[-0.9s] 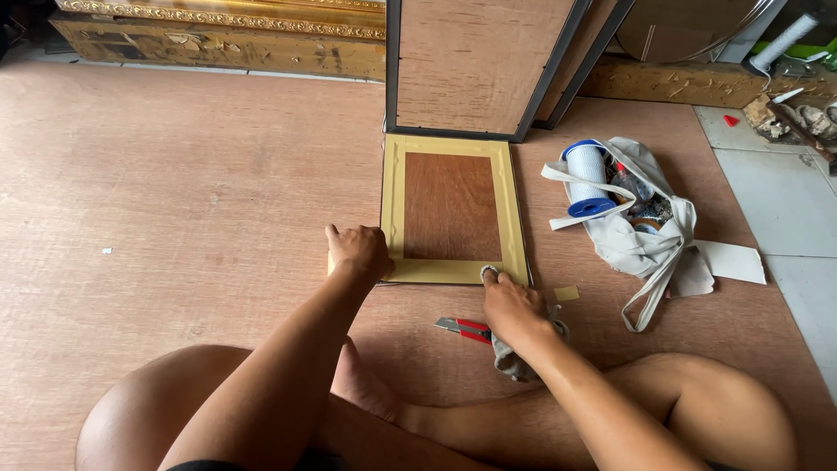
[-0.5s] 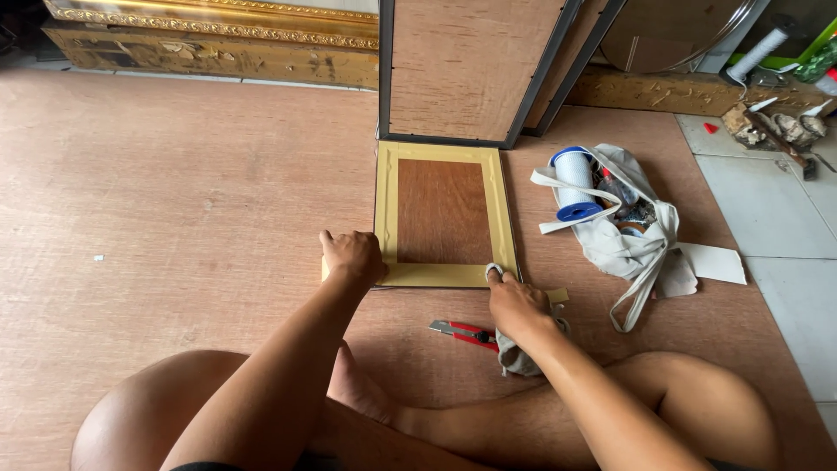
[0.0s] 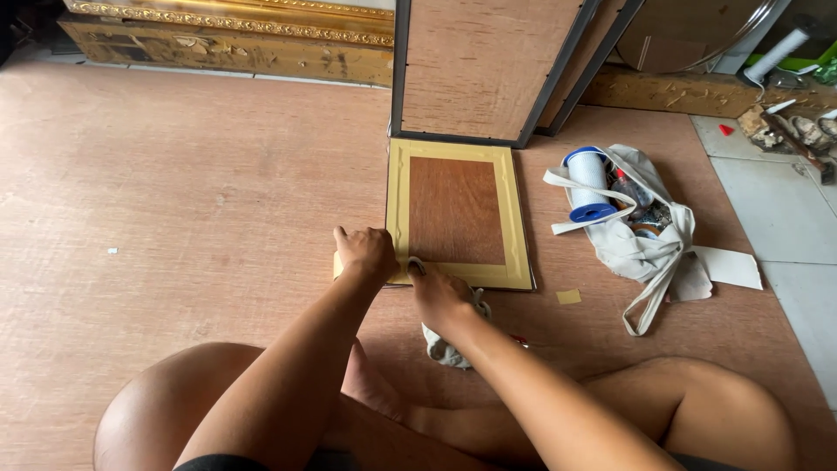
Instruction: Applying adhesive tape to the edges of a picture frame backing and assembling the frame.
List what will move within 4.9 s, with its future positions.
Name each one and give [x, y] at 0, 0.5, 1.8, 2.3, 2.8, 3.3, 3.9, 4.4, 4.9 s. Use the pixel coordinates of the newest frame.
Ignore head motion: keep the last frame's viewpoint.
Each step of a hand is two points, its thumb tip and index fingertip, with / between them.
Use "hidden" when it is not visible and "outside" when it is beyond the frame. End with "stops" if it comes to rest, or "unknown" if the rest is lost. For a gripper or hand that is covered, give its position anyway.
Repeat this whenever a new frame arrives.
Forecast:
gray cloth rag: [447, 338] [491, 347] [570, 332] stops
red utility knife: [518, 341] [518, 341] [401, 298] [393, 307] [397, 307] [405, 306] [405, 317] [407, 331] [472, 302]
left hand: [384, 255]/[377, 251] [380, 255]/[377, 253] [380, 251]/[379, 252] [380, 248]/[381, 251] [380, 249]/[381, 250] [378, 247]/[380, 250] [378, 248]/[379, 250] [378, 248]/[379, 251] [405, 262]/[383, 245]
right hand: [424, 285]/[410, 272] [464, 317]/[453, 300] [400, 288]/[415, 292] [394, 298]/[410, 301] [393, 298]/[408, 300] [402, 298]/[414, 300] [405, 313]/[419, 311] [398, 326]/[413, 328] [463, 301]/[477, 297]

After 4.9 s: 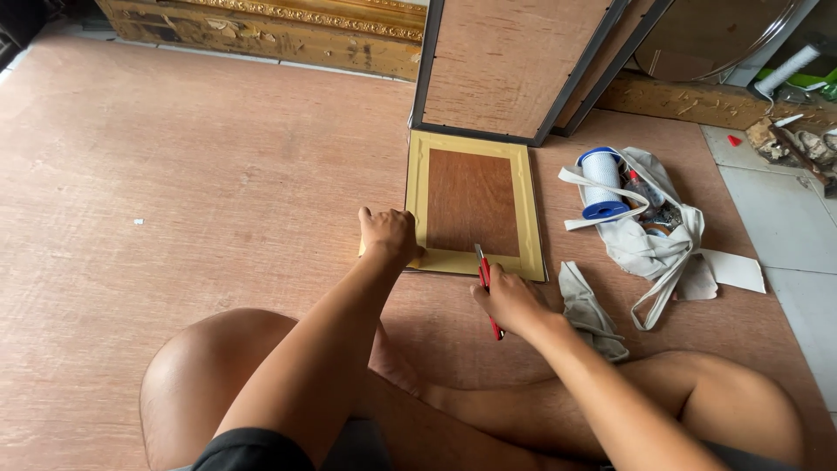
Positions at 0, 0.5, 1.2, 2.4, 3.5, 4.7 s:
small brown picture frame with taped backing: [472, 204] [472, 204] [475, 203] [494, 144] [387, 168] [247, 159]
roll of tan adhesive tape: [364, 247] [390, 300] [406, 316] stops
red utility knife: [488, 290] [503, 324] [508, 323] [508, 323] [508, 323] hidden
left hand: [423, 249]/[401, 232] [439, 326]/[434, 306] [448, 214]/[410, 211] [467, 156]/[462, 172] [287, 169]/[309, 193] [247, 195]/[243, 220]
right hand: [479, 289]/[491, 287] [520, 341]/[494, 308] [531, 217]/[546, 216] [661, 163]/[563, 184] [467, 204]/[452, 205] [331, 178]/[339, 195]

